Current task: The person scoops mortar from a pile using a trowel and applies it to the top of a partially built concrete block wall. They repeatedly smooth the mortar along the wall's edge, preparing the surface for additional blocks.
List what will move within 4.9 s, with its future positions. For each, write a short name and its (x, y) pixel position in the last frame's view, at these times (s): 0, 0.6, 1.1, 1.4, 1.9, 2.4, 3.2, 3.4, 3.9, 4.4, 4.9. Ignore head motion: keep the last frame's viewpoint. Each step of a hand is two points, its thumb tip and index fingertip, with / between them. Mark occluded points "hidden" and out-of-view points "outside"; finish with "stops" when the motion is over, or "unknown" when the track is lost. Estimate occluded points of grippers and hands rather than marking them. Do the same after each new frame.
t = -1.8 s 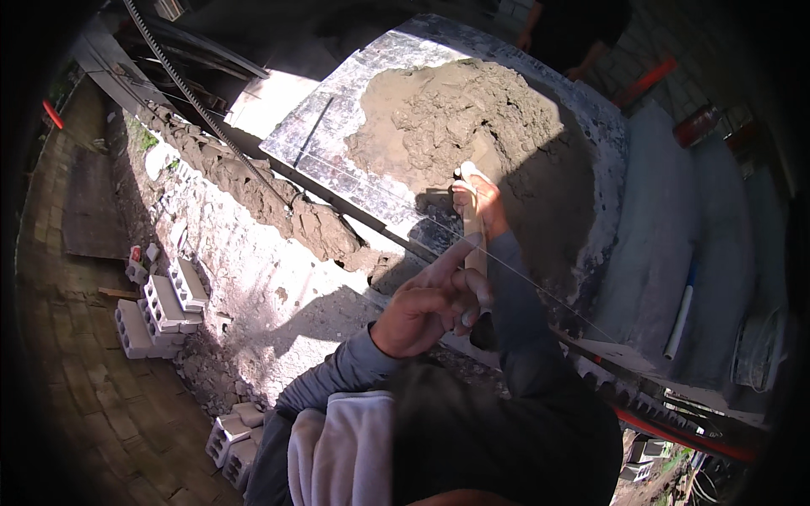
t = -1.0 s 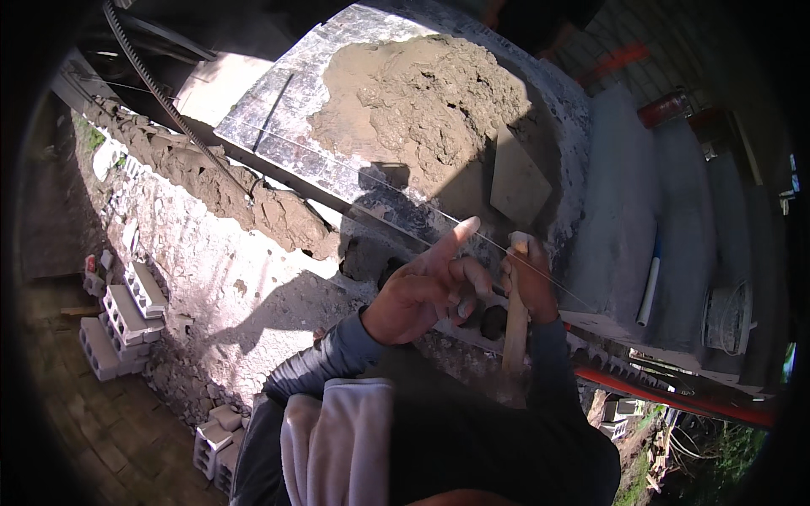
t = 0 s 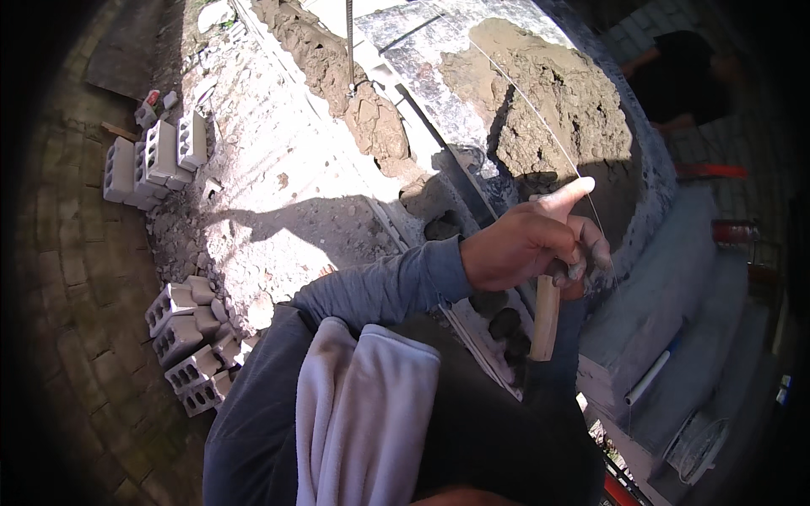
wooden-handled masonry trowel: (542, 209) (439, 207) (479, 250) (428, 210) (433, 204) (423, 198) (436, 298) (446, 323) (514, 309) (580, 272) (641, 156)
thin mason's string line: (583, 186) (560, 198) (549, 202) (546, 208) (541, 213) (532, 206) (540, 207) (521, 206) (505, 211) (553, 169) (584, 143)
left hand: (570, 254)/(598, 191) (547, 255)/(566, 199) (537, 253)/(556, 206) (530, 257)/(551, 212) (526, 258)/(542, 215) (529, 239)/(548, 214) (526, 239)/(543, 206) (504, 238)/(521, 211) (493, 204)/(512, 182) (530, 205)/(544, 165) (577, 203)/(579, 141)
right hand: (590, 228)/(590, 203) (454, 220)/(462, 203) (465, 300)/(482, 281) (417, 283)/(434, 257) (424, 271)/(439, 244) (408, 275)/(426, 255) (420, 332)/(445, 308) (428, 359)/(451, 336) (497, 355)/(496, 342) (557, 295)/(556, 290) (637, 164)/(636, 170)

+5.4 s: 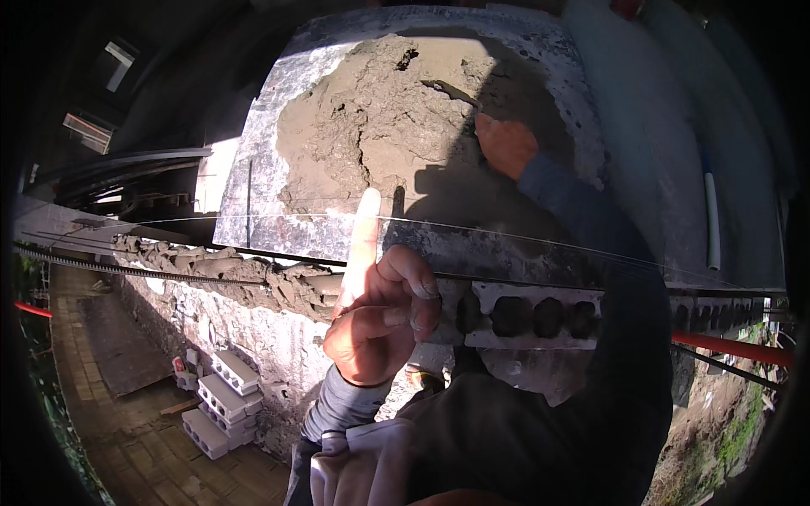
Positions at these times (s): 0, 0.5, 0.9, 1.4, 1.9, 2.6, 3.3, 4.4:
wooden-handled masonry trowel: (468, 101) (568, 87) (473, 146) (504, 245) (463, 176) (504, 223) (450, 187) hidden
thin mason's string line: (370, 216) (384, 206) (369, 241) (373, 260) (358, 289) (356, 274) (405, 316) (461, 374)
left hand: (386, 317)/(377, 203) (400, 305)/(382, 198) (393, 316)/(384, 219) (402, 337)/(394, 236) (403, 357)/(387, 250) (401, 345)/(391, 239) (478, 349)/(447, 247) (509, 325)/(461, 266)
right hand: (487, 132)/(489, 127) (569, 98)/(571, 94) (507, 188)/(512, 178) (507, 271)/(511, 262) (453, 192)/(462, 182) (509, 250)/(513, 244) (454, 197)/(454, 196) (493, 323)/(478, 303)

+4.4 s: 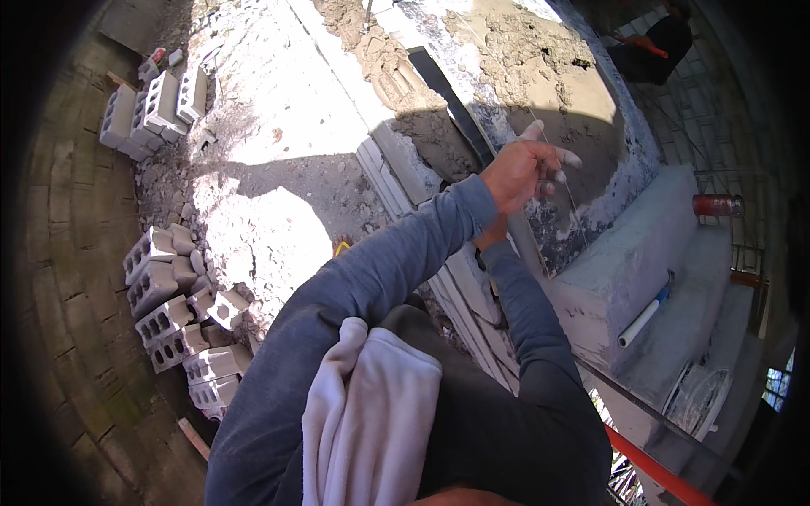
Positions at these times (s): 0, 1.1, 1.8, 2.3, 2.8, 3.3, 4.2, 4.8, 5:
wooden-handled masonry trowel: hidden (477, 183) (446, 254) (440, 258) (423, 248) (429, 252) (425, 258) (452, 277) (453, 279)
thin mason's string line: (538, 132) (517, 156) stops
pale pink towel: (370, 417) (370, 417) (370, 417) (370, 417) (370, 417) (370, 417) (370, 417) (364, 382) (455, 348)
left hand: (553, 163)/(534, 131) (290, 248)/(297, 230) (275, 250)/(279, 238) (283, 258)/(297, 253) (276, 406)/(303, 396) (342, 283)/(364, 248) (303, 274)/(313, 262) (432, 399)/(459, 394) (586, 372)/(564, 387)
right hand: (465, 211)/(474, 188) (477, 251)/(489, 226) (432, 280)/(432, 280) (428, 298)/(429, 294) (405, 295)/(415, 286) (414, 301)/(421, 289) (411, 308)/(421, 296) (427, 319)/(441, 307) (430, 323)/(447, 311)

